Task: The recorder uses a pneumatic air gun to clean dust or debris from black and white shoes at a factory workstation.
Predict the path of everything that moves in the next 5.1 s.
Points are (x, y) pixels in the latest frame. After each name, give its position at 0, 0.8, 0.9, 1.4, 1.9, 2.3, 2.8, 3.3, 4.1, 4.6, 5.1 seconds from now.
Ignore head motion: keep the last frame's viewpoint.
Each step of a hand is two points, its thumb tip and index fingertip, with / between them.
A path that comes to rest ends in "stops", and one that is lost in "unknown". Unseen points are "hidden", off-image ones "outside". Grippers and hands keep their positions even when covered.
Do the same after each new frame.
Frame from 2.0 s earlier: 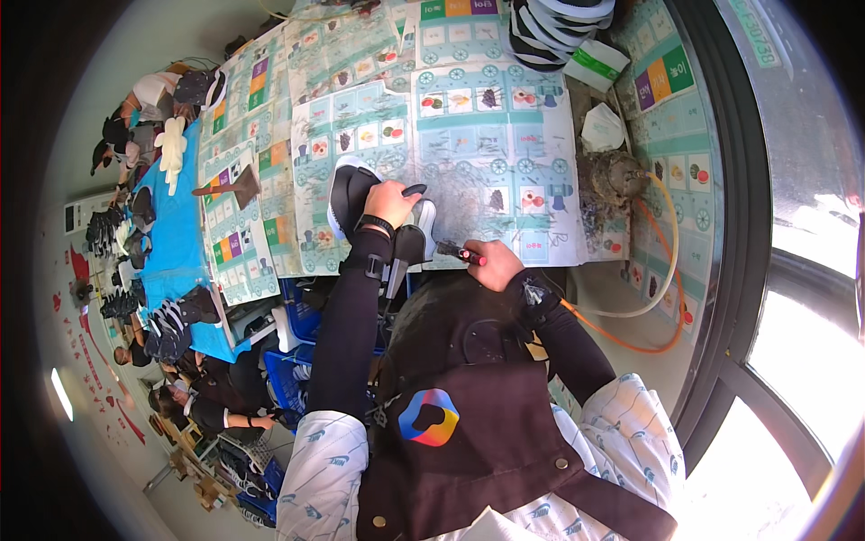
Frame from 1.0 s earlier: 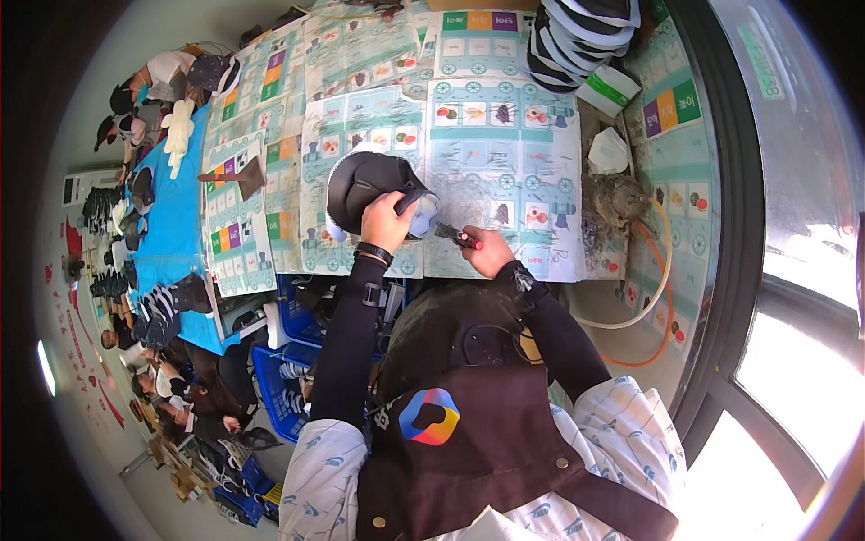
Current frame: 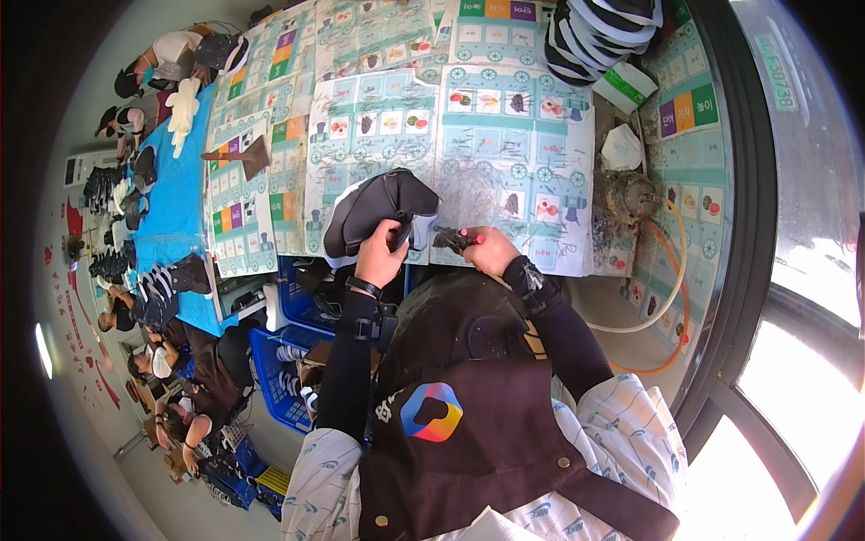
black and white shoe upper: (378, 212) (388, 210) (398, 213) (410, 213) (409, 197) (423, 190) (426, 188) (422, 184) (411, 179) (412, 179) (421, 184)
pneumatic air gun with red handle: (458, 239) (541, 206) (541, 205) (548, 218) (538, 207) (543, 201) (511, 226) (526, 233) (540, 235) (541, 244) (534, 242)
left hand: (405, 240)/(397, 223) (343, 223)/(335, 206) (344, 226)/(342, 209) (344, 220)/(352, 205) (355, 201)/(359, 196) (386, 180)/(390, 181) (389, 179)/(391, 178) (383, 180)/(385, 179) (361, 178)/(364, 174) (366, 165)/(373, 152) (387, 169)/(391, 160)
right hand: (466, 246)/(464, 244) (537, 226)/(550, 201) (509, 222)/(525, 193) (471, 195)/(457, 192) (543, 221)/(550, 193) (546, 216)/(546, 198) (507, 241)/(507, 228) (529, 250)/(525, 235) (541, 252)/(538, 237) (547, 257)/(538, 243) (544, 245)/(531, 232)

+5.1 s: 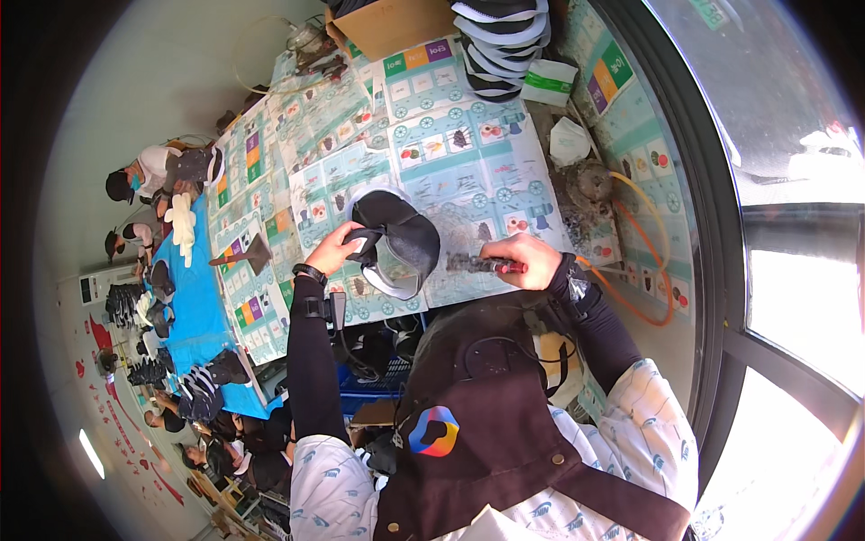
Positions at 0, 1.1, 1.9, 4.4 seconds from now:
black and white shoe upper: (395, 242) (380, 238) (314, 361) hidden
pneumatic air gun with red handle: (485, 264) (483, 265) (505, 215) hidden
left hand: (361, 239)/(363, 229) (337, 243)/(338, 232) (307, 379)/(309, 379) (356, 299)/(365, 298)
right hand: (505, 263)/(489, 255) (501, 271)/(491, 262) (496, 219)/(492, 203) (335, 83)/(345, 69)

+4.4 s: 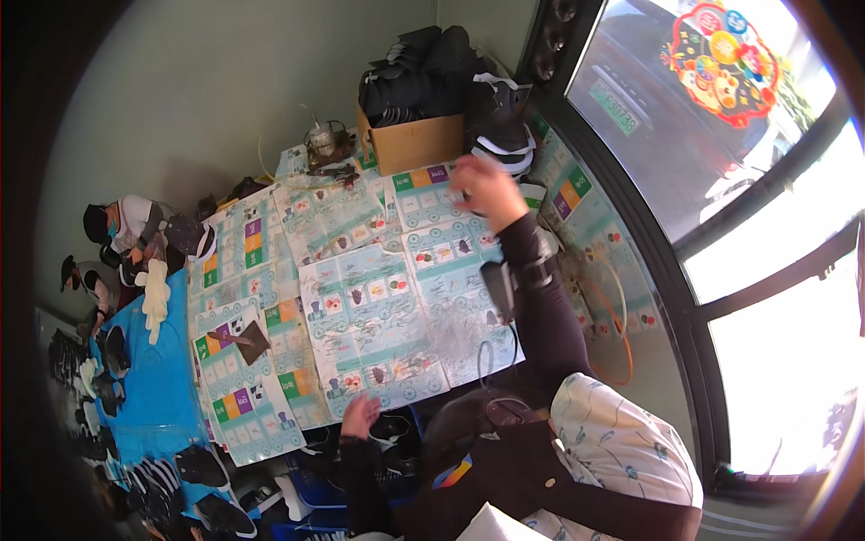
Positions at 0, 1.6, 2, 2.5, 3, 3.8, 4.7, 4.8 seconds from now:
stack of black and white shoe uppers: (501, 128) (488, 148) (469, 137) (313, 254) (248, 425) (235, 377) (248, 383) (248, 383)
black and white shoe upper: hidden hidden hidden hidden hidden (213, 372) (472, 359) (469, 369)
left hand: (360, 392)/(367, 393) (463, 215)/(462, 220) (451, 211)/(450, 206) (325, 349)/(323, 337) (277, 430)/(274, 432) (280, 393)/(248, 403) (235, 410)/(209, 397) (272, 429)/(263, 375)
right hand: (454, 173)/(450, 166) (481, 101)/(483, 86) (453, 74)/(456, 63) (240, 183)/(253, 160) (181, 363)/(185, 344) (188, 363)/(182, 341) (511, 298)/(492, 298) (499, 317)/(475, 319)

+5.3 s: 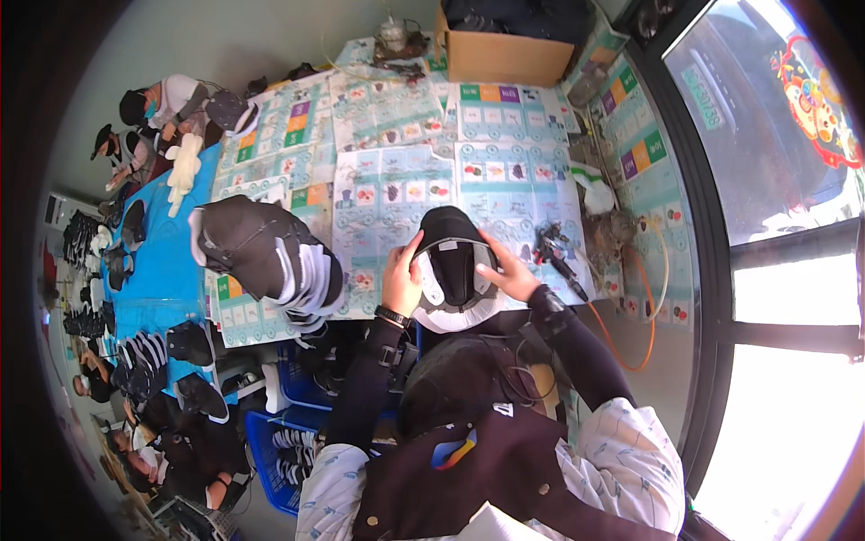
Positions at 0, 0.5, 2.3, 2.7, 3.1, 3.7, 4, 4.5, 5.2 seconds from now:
black and white shoe upper: (453, 268) (468, 293) (463, 296) (462, 291) (431, 260) (473, 215) (470, 202) (447, 224) (462, 218)
left hand: (414, 259)/(418, 231) (450, 296)/(446, 280) (428, 291)/(425, 290) (424, 263)/(433, 265) (415, 221)/(438, 215) (411, 227)/(422, 231) (403, 235)/(416, 235) (386, 298)/(385, 282) (428, 409)/(432, 403)
right hand: (486, 260)/(484, 230) (488, 285)/(484, 273) (490, 273)/(491, 271) (484, 279)/(475, 253) (479, 222)/(488, 209) (504, 226)/(500, 213) (497, 226)/(489, 212) (471, 242)/(460, 237) (488, 234)/(475, 230)

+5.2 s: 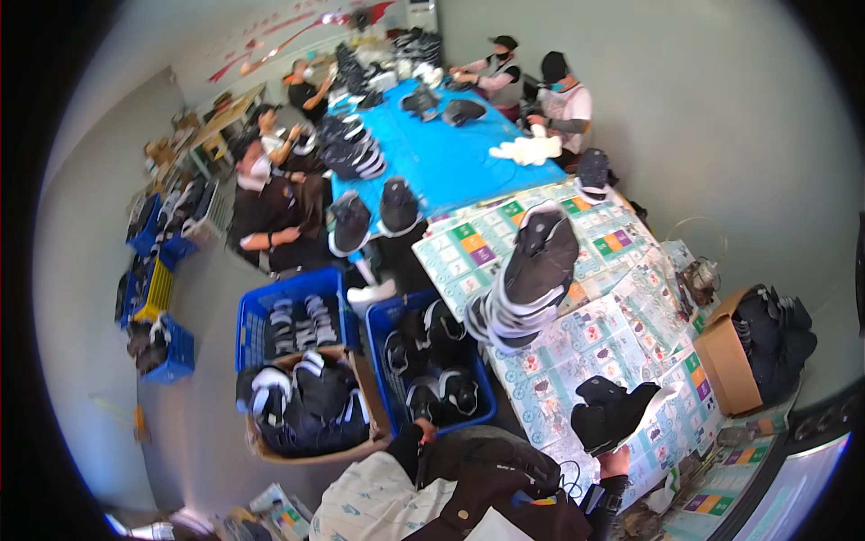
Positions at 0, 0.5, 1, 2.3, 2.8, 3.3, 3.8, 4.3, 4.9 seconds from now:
black and white shoe upper: (615, 414) (619, 403) (616, 396) (618, 407) (618, 406) (618, 406) (615, 402) stops
left hand: (423, 448)/(429, 450) (446, 424)/(443, 429) (437, 428)/(434, 434) (448, 426)/(444, 432) stops

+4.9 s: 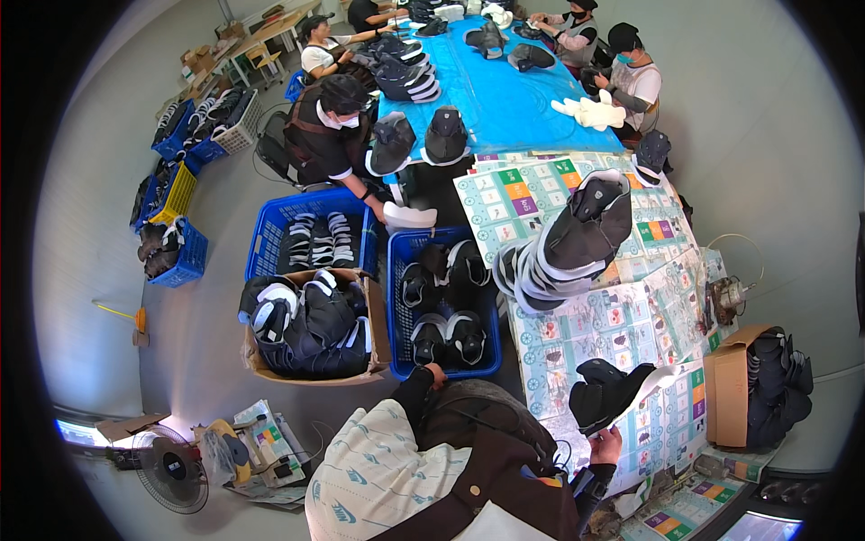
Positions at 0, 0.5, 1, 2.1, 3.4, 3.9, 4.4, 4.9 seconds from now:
black and white shoe upper: (615, 395) (615, 395) (613, 394) (612, 393) (609, 393) (590, 390) (610, 386) (607, 379)
left hand: (443, 380)/(440, 382) (441, 384)/(443, 383) (440, 381)/(439, 380) (437, 383)/(437, 381) (441, 379)/(436, 382) (456, 354)/(455, 344) (467, 315)/(468, 303) (517, 318)/(525, 287)
right hand: (600, 424)/(604, 420) (600, 424)/(604, 419) (599, 423)/(602, 420) (598, 424)/(600, 420) (596, 423)/(597, 416) (586, 437)/(592, 430) (588, 414)/(588, 405) (593, 409)/(596, 402)

